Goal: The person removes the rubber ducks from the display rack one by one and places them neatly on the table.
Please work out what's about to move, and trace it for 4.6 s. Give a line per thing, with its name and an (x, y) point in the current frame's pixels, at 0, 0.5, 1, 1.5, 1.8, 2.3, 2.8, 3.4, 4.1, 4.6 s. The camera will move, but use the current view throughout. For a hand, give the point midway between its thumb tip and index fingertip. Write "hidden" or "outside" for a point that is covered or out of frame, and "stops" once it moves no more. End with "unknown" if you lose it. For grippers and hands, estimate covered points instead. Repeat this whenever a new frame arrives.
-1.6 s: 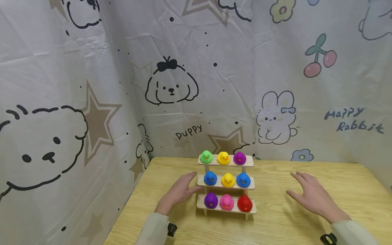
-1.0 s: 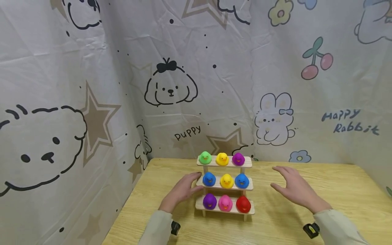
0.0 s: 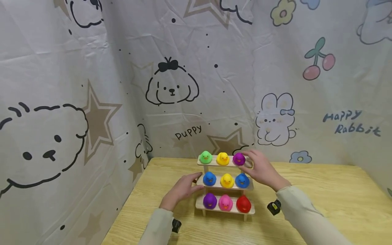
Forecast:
magenta-purple rubber duck: (239, 159) (239, 159) (252, 158) (269, 163) (277, 171) (280, 180) (275, 185) (270, 187) stops
right hand: (238, 160) (234, 158) (246, 159) (264, 163) (272, 170) (274, 179) (271, 185) (266, 186) (264, 185) (262, 180)

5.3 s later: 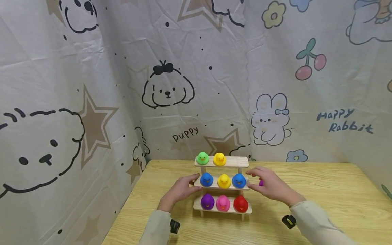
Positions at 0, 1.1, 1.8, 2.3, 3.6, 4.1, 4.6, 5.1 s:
blue rubber duck: (239, 181) (239, 181) (247, 179) (260, 177) (281, 184) stops
right hand: (245, 178) (235, 180) (244, 178) (257, 176) (277, 182) stops

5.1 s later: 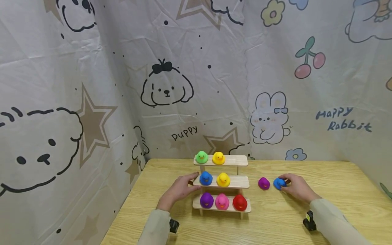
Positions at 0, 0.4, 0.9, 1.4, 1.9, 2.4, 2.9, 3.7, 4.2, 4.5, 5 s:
red rubber duck: (240, 203) (240, 203) (240, 203) (240, 203) (240, 203) (240, 203) (240, 203) (240, 203) (244, 202) (251, 200) (264, 195)
right hand: (277, 182) (277, 181) (276, 180) (270, 184) (262, 191) (246, 199) (239, 201) (236, 203) (241, 201) (248, 199) (261, 195)

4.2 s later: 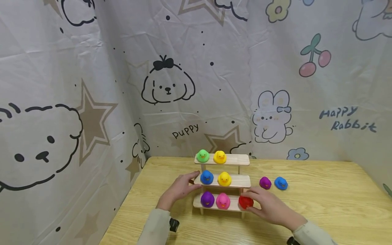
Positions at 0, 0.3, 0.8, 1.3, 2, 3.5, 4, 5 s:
red rubber duck: (246, 201) (252, 199) (265, 195) (279, 190) (294, 185) (300, 184) stops
right hand: (242, 201) (249, 199) (263, 195) (276, 190) (290, 184) (296, 184) stops

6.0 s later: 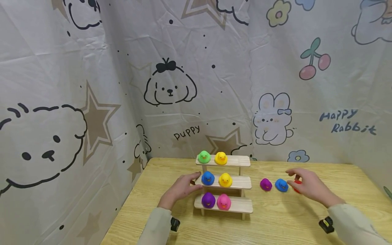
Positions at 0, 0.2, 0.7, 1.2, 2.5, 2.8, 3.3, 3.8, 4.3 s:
right hand: (283, 176) (278, 175) (267, 175) (260, 172) (238, 163) (233, 161) (228, 158) (223, 156) (220, 157)

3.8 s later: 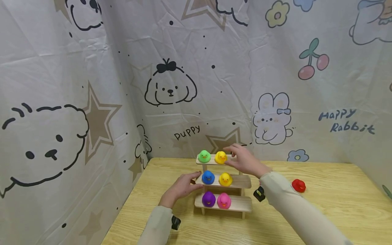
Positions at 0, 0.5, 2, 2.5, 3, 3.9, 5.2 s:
yellow rubber duck: (221, 158) (221, 158) (243, 157) (259, 159) (269, 166) (272, 183) (269, 195)
right hand: (223, 156) (220, 156) (241, 157) (255, 159) (266, 165) (269, 182) (266, 194)

